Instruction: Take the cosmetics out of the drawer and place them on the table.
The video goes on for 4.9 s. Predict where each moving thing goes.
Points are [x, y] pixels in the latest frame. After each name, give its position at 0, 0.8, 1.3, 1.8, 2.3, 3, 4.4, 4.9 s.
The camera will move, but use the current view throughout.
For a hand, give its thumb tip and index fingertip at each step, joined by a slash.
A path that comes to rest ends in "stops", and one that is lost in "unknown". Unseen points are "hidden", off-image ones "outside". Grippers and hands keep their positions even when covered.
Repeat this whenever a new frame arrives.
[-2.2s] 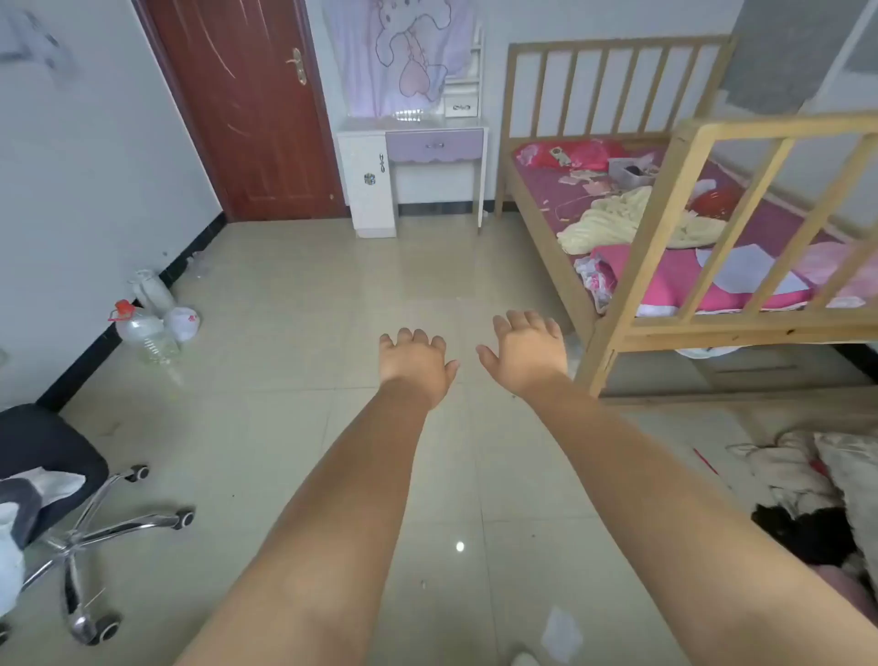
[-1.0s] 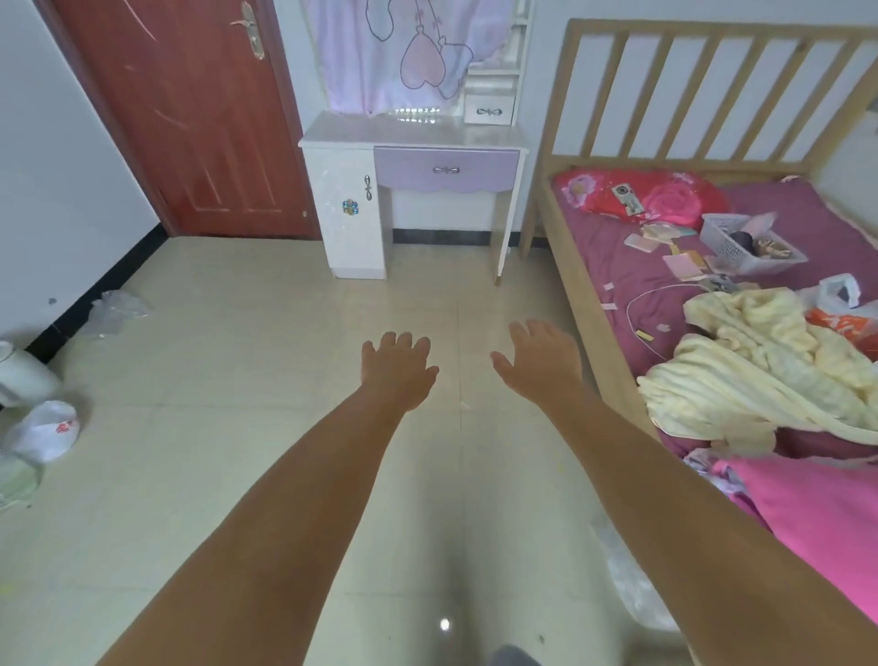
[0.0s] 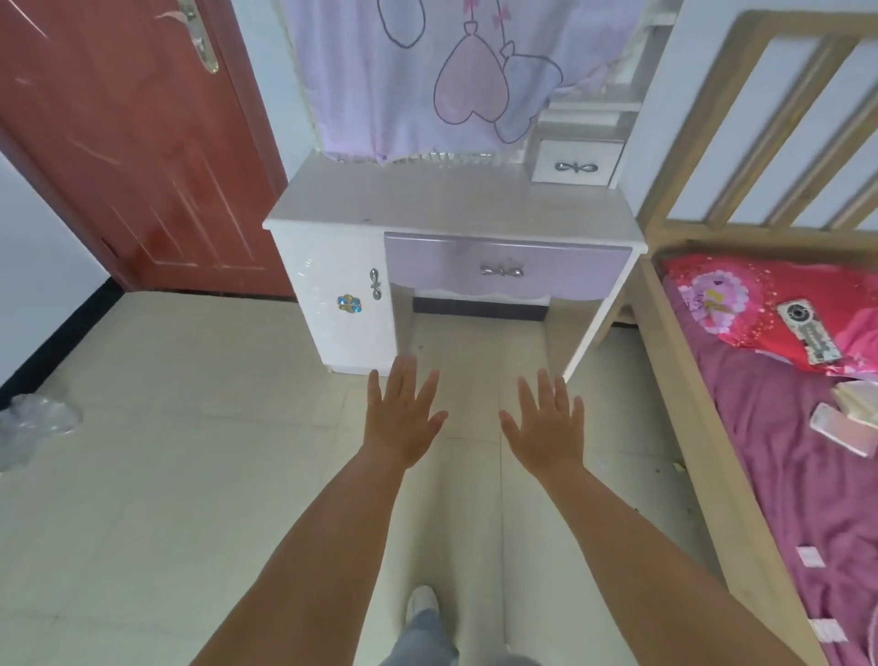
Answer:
wide wooden drawer with lilac front: [503, 271] [503, 271] [504, 267] [512, 291] [510, 299] stops
rounded pink compact: hidden hidden hidden [419, 258] [419, 258] [416, 255] [363, 219] [318, 206]
gray rectangular makeup case: hidden hidden hidden [433, 229] [433, 229] [433, 229] [399, 224] [350, 211]
left hand: [444, 405]/[433, 360] [448, 234]/[443, 223] [433, 252]/[434, 241] [413, 293]/[422, 281] [404, 312]/[421, 300] [429, 273]/[429, 263] [367, 240]/[358, 213] [317, 217]/[318, 195]
right hand: [503, 407]/[521, 370] [498, 263]/[510, 271] [491, 277]/[490, 272] [492, 304]/[492, 301] [491, 312]/[488, 311] [453, 276]/[454, 279] [408, 236]/[409, 221] [361, 219]/[367, 209]

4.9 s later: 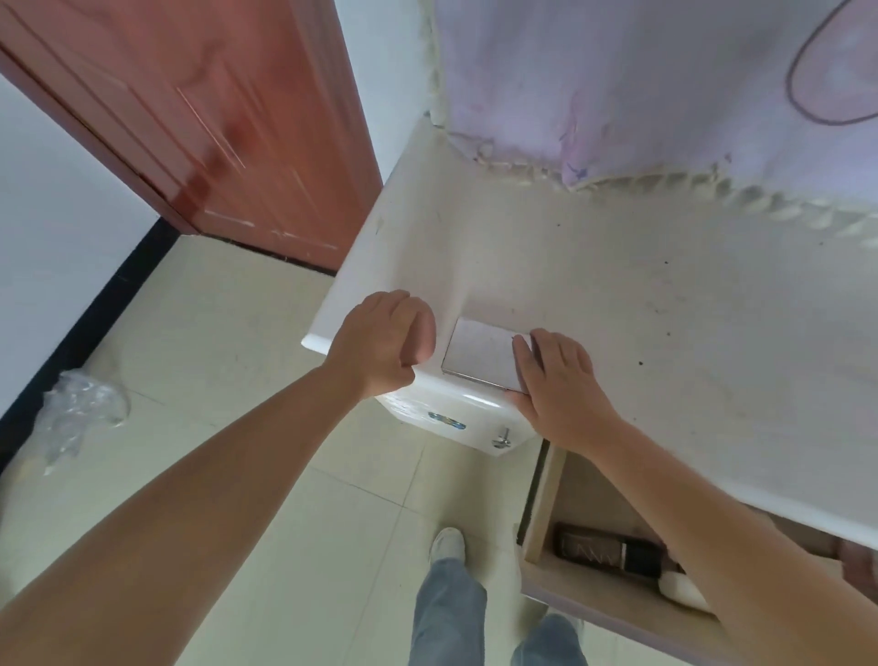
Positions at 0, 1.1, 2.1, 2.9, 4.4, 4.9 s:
rounded pink compact: [417, 331] [363, 310] stops
gray rectangular makeup case: [487, 353] [442, 329] stops
dark UNNY foundation bottle: [606, 552] [619, 555] [612, 564] [584, 391] [542, 355] [542, 355]
peach cosmetic tube: [746, 540] [746, 540] [751, 540] [744, 421] [602, 374] [602, 374]
white oval bottle: [683, 590] [683, 590] [683, 590] [683, 590] [683, 590] [711, 604]
small round white jar: [753, 566] [753, 566] [753, 566] [753, 566] [756, 589] [735, 577]
left hand: [410, 358]/[421, 293] [594, 548]/[601, 522] [600, 556]/[598, 531] [598, 410]/[568, 344] [628, 530]/[637, 498] [709, 613]/[688, 576]
right hand: [511, 384]/[525, 342] [706, 580]/[693, 564] [705, 550]/[738, 514] [712, 443]/[720, 382] [778, 594]/[773, 582] [732, 584]/[746, 575]

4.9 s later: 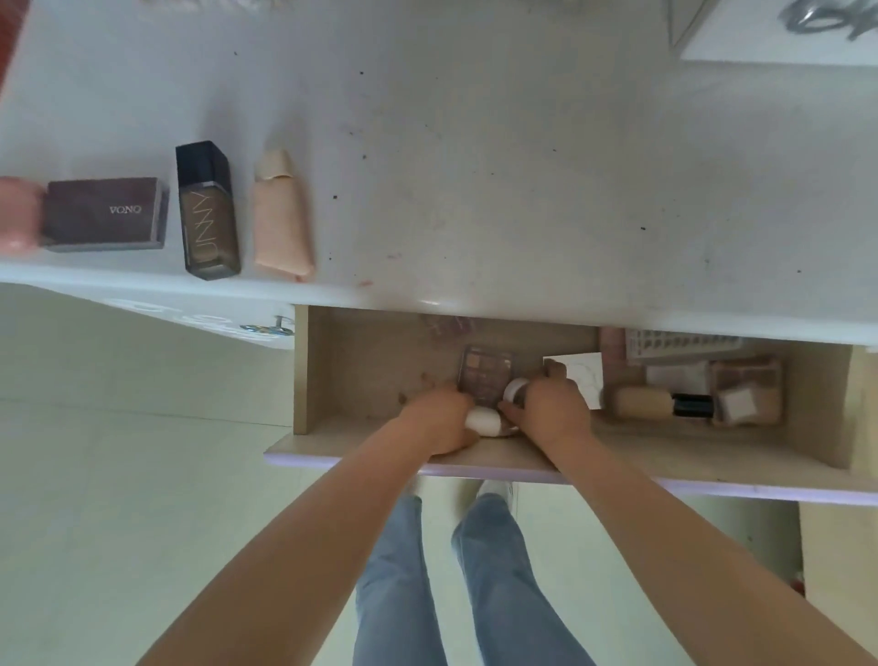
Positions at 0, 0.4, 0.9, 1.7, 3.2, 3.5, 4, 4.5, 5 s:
white oval bottle: [487, 422] [448, 415] [354, 221] stops
small round white jar: [517, 393] [536, 395] [471, 221] [437, 229] stops
mauve blush in clear square case: [453, 325] [453, 325] [453, 325] hidden [496, 265] [527, 259] [511, 248] stops
dark nine-color eyeshadow palette: [484, 373] [484, 373] [484, 373] [484, 373] [635, 276] [601, 267] [586, 255] stops
white square compact: [579, 378] [579, 378] [579, 378] [579, 378] [579, 378] [579, 378] [579, 378] [560, 384] [560, 373]
left hand: [476, 428]/[470, 404] [450, 412]/[431, 415] [356, 224]/[332, 183] [374, 344]/[368, 328] [470, 311]/[475, 232] [497, 273]/[513, 234] [484, 259]/[501, 225] [530, 411]/[538, 388] [516, 399]/[516, 378]
right hand: [499, 398]/[523, 387] [513, 396]/[535, 378] [446, 242]/[468, 177] [480, 324]/[504, 320] [631, 337]/[629, 256] [603, 302]/[588, 235] [583, 290]/[569, 227] [566, 421]/[561, 381] [574, 435]/[561, 381]

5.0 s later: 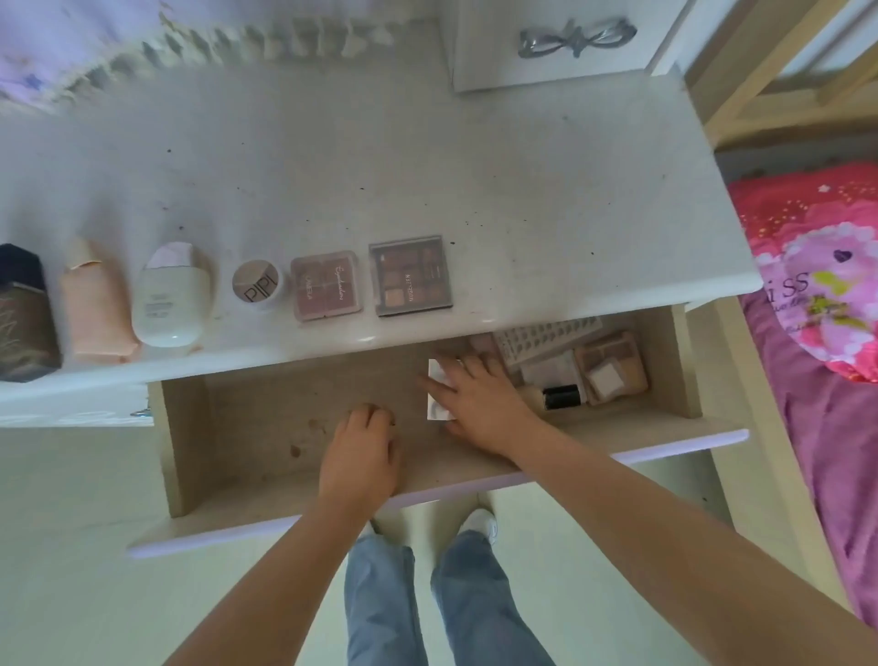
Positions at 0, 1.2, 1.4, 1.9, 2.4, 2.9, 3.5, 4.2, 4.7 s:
beige foundation bottle with black cap: [546, 398] [507, 268] [499, 246] [486, 256] [475, 258] stops
white square compact: [443, 389] [591, 283] [566, 260] [545, 262] [568, 259] stops
clear pastel eyeshadow palette: [551, 373] [551, 373] [551, 373] [551, 373] [551, 373] [570, 385] [584, 382] [657, 252] [641, 246]
small clear square highlighter case: [606, 380] [606, 380] [606, 380] [606, 380] [606, 380] [620, 380] [640, 381] [712, 238] [713, 235]
left hand: [389, 426]/[391, 404] [523, 252]/[503, 204] [498, 225]/[480, 200] [476, 261]/[474, 231] [523, 407]/[509, 397] [549, 403]/[548, 376] [579, 408]/[559, 356] [637, 266]/[643, 221] [597, 398]/[578, 387]
right hand: [461, 446]/[441, 396] [579, 315]/[599, 248] [565, 301]/[572, 241] [548, 291]/[519, 227] [628, 346]/[623, 338] [593, 391]/[609, 343] [638, 396]/[623, 358] [729, 252]/[700, 244] [650, 371]/[639, 345]

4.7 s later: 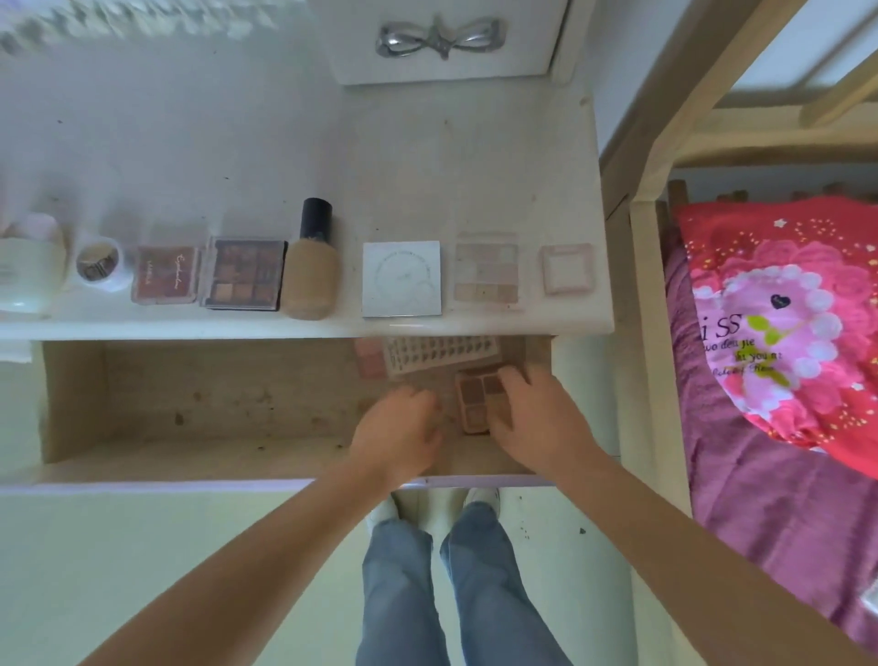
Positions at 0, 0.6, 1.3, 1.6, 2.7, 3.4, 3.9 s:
false eyelash tray: [440, 352] [449, 350] [378, 405] [384, 356] [403, 153] [398, 144] [398, 144]
brown contour palette: [481, 400] [473, 392] [473, 414] [518, 347] [522, 166] [531, 160] [531, 160]
left hand: [436, 418]/[432, 403] [406, 374]/[393, 329] [342, 481]/[328, 408] [327, 469]/[311, 375] [353, 196]/[362, 125] [208, 467]/[213, 476] [214, 484]/[216, 465]
right hand: [492, 399]/[497, 370] [458, 405]/[486, 365] [450, 446]/[472, 380] [497, 405]/[493, 324] [515, 212]/[498, 135] [340, 403]/[348, 349] [350, 384]/[359, 337]

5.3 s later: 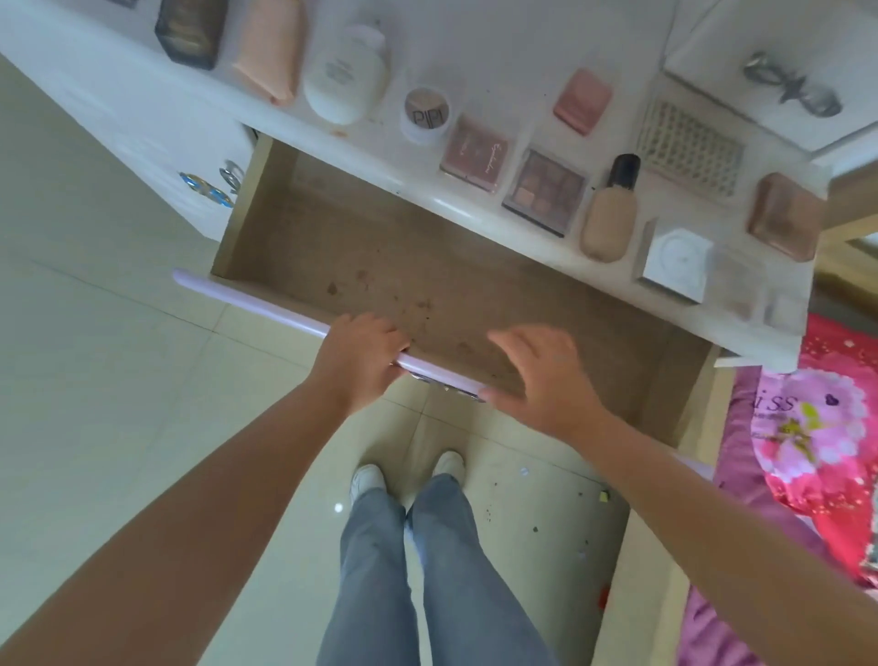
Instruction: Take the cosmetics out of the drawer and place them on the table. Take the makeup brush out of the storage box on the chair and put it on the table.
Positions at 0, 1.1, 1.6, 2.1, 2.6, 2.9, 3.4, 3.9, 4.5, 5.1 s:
wide wooden drawer with lilac front: [460, 336] [504, 276] [512, 271] [552, 308] hidden hidden hidden hidden hidden hidden
left hand: [389, 381]/[391, 359] [438, 271]/[459, 209] [426, 272]/[438, 243] [420, 132]/[397, 32] unknown
right hand: [478, 375]/[492, 329] [545, 305]/[607, 262] [551, 299]/[603, 263] [549, 235]/[562, 163] unknown

